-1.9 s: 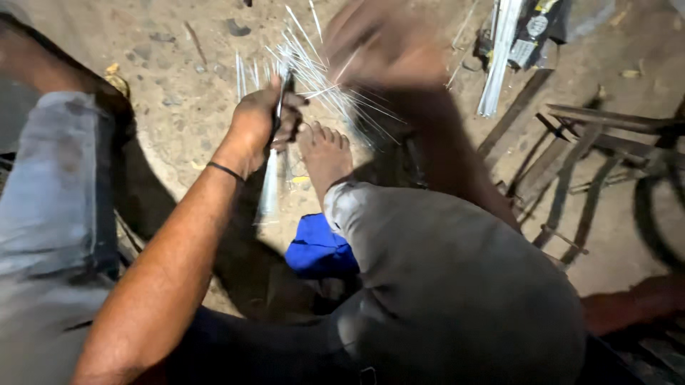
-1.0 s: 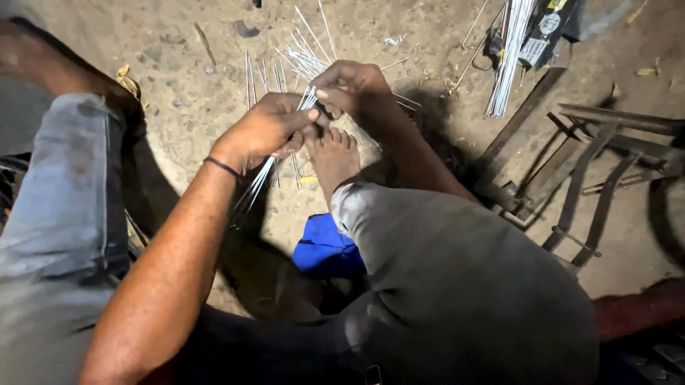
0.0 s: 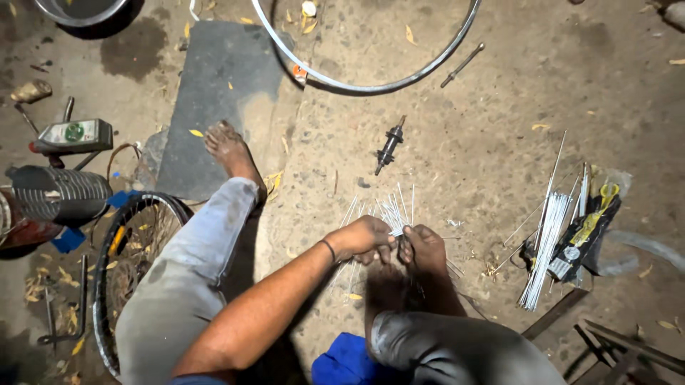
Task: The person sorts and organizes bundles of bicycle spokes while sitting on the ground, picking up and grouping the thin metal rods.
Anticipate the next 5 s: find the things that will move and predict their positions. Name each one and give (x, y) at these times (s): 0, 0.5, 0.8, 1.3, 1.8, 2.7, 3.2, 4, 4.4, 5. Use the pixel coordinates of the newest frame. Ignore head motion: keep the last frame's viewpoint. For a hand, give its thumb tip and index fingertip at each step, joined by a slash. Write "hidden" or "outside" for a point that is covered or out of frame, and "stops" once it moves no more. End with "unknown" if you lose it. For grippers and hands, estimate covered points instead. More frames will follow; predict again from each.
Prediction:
right hand: (406, 229)/(409, 238) (407, 231)/(410, 240) (409, 235)/(407, 227) (412, 241)/(408, 233) (409, 238)/(406, 237) (406, 241)/(405, 234) (407, 241)/(406, 235) (413, 243)/(409, 237) stops

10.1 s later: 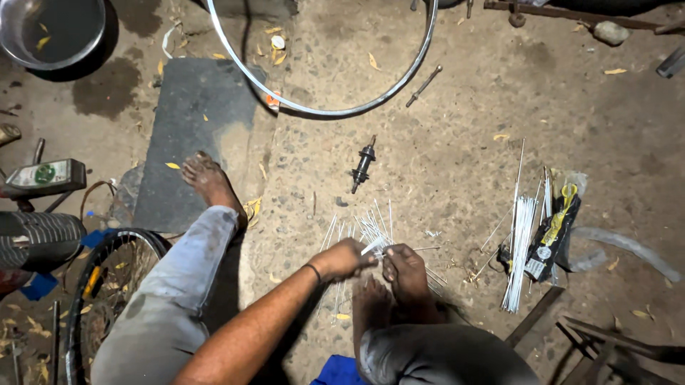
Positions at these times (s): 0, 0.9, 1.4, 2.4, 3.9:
bundle of silver spokes: (361, 253) (357, 255) (350, 263) (350, 259) (335, 258)
loose bunch of silver spokes: (376, 228) (376, 228) (376, 228) (376, 228) (390, 235)
left hand: (372, 263)/(368, 266) (367, 265)/(374, 261) (370, 267)/(367, 263) (371, 264)/(366, 262) (343, 246)/(339, 235)
right hand: (389, 251)/(387, 252) (386, 257)/(382, 250) (384, 252)/(381, 249) (391, 256)/(387, 248) (398, 262)/(407, 246)

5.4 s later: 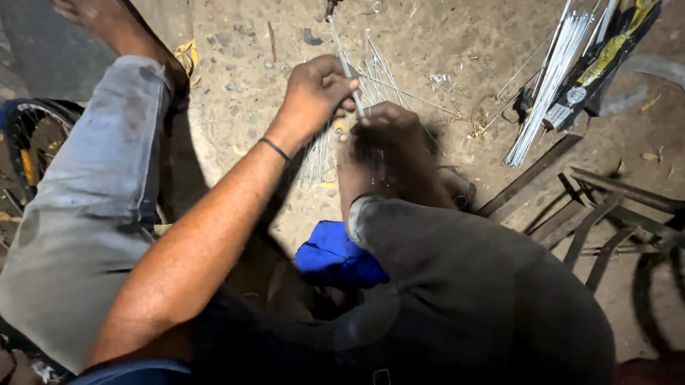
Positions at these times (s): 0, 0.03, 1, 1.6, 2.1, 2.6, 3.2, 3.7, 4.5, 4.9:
bundle of silver spokes: (348, 77) (349, 77) (361, 119) (340, 116) (338, 122) (334, 120) (332, 117) (331, 121) (321, 130) (337, 121)
left hand: (355, 81)/(353, 83) (354, 80)/(352, 83) (367, 128)/(368, 119) (354, 121)/(353, 122) (350, 128)/(350, 128) (355, 119)/(353, 115) (355, 125)/(352, 123) (347, 128)/(348, 128) (356, 119)/(351, 126) (352, 123)/(348, 120)
right hand: (366, 122)/(365, 121) (364, 122)/(364, 122) (406, 93)/(407, 70) (363, 110)/(359, 104) (369, 122)/(361, 103) (367, 112)/(365, 111) (364, 117)/(358, 107) (366, 117)/(360, 110) (371, 113)/(368, 115) (368, 117)/(366, 109)

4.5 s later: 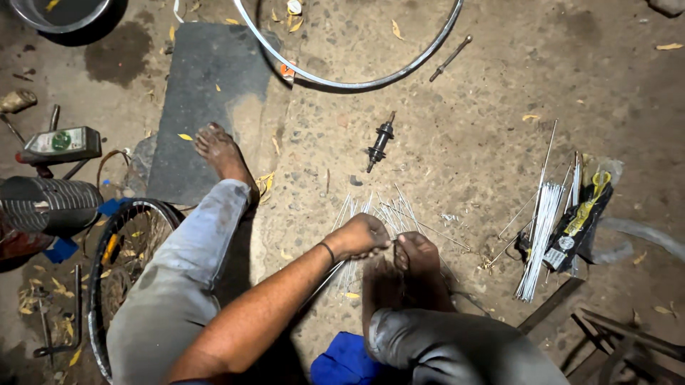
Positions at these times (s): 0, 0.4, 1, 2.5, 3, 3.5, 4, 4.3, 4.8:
bundle of silver spokes: (362, 246) (375, 241) (371, 241) (362, 238) (356, 245) (354, 233) (361, 243) (384, 219) (377, 221)
loose bunch of silver spokes: (401, 214) (401, 214) (401, 214) (401, 214) (401, 214) (421, 219) (423, 220) (401, 234) (412, 224)
left hand: (389, 240)/(385, 245) (386, 244)/(384, 241) (382, 247)/(379, 244) (376, 245)/(379, 244) (373, 245)/(374, 245) (359, 232)/(360, 220) (372, 231)/(367, 225) (392, 230)/(386, 232) (378, 212)/(381, 219)
right hand: (403, 239)/(401, 240) (401, 242)/(400, 235) (400, 245)/(396, 235) (401, 242)/(396, 237) (398, 243)/(393, 240) (431, 226)/(446, 214) (426, 237)/(430, 239) (402, 241)/(401, 243) (415, 236)/(416, 238)

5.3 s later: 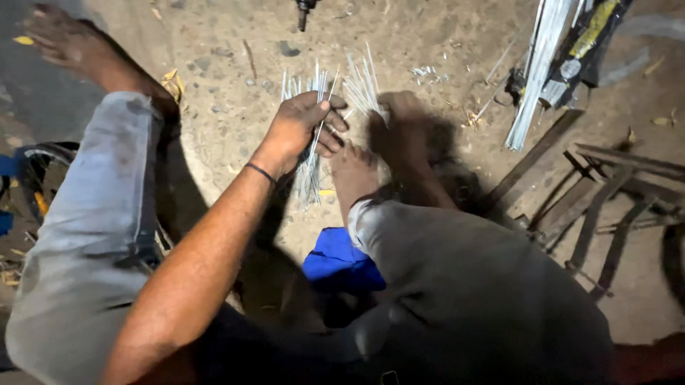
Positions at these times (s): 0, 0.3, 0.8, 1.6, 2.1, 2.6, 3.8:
bundle of silver spokes: (319, 128) (318, 133) (328, 126) (330, 121) (309, 129) (336, 142) (323, 132)
loose bunch of silver spokes: (367, 94) (381, 80) stops
left hand: (325, 103)/(340, 108) (339, 112)/(345, 121) (341, 124)/(351, 124) (340, 124)/(338, 133) (309, 90)/(330, 100) (349, 142)/(353, 151) (345, 135)/(341, 132)
right hand: (371, 117)/(380, 104) (349, 96)/(348, 81) (370, 93)/(364, 96) (387, 72)/(385, 72) (364, 180)/(348, 157) (371, 96)/(375, 84) (349, 124)/(345, 101)

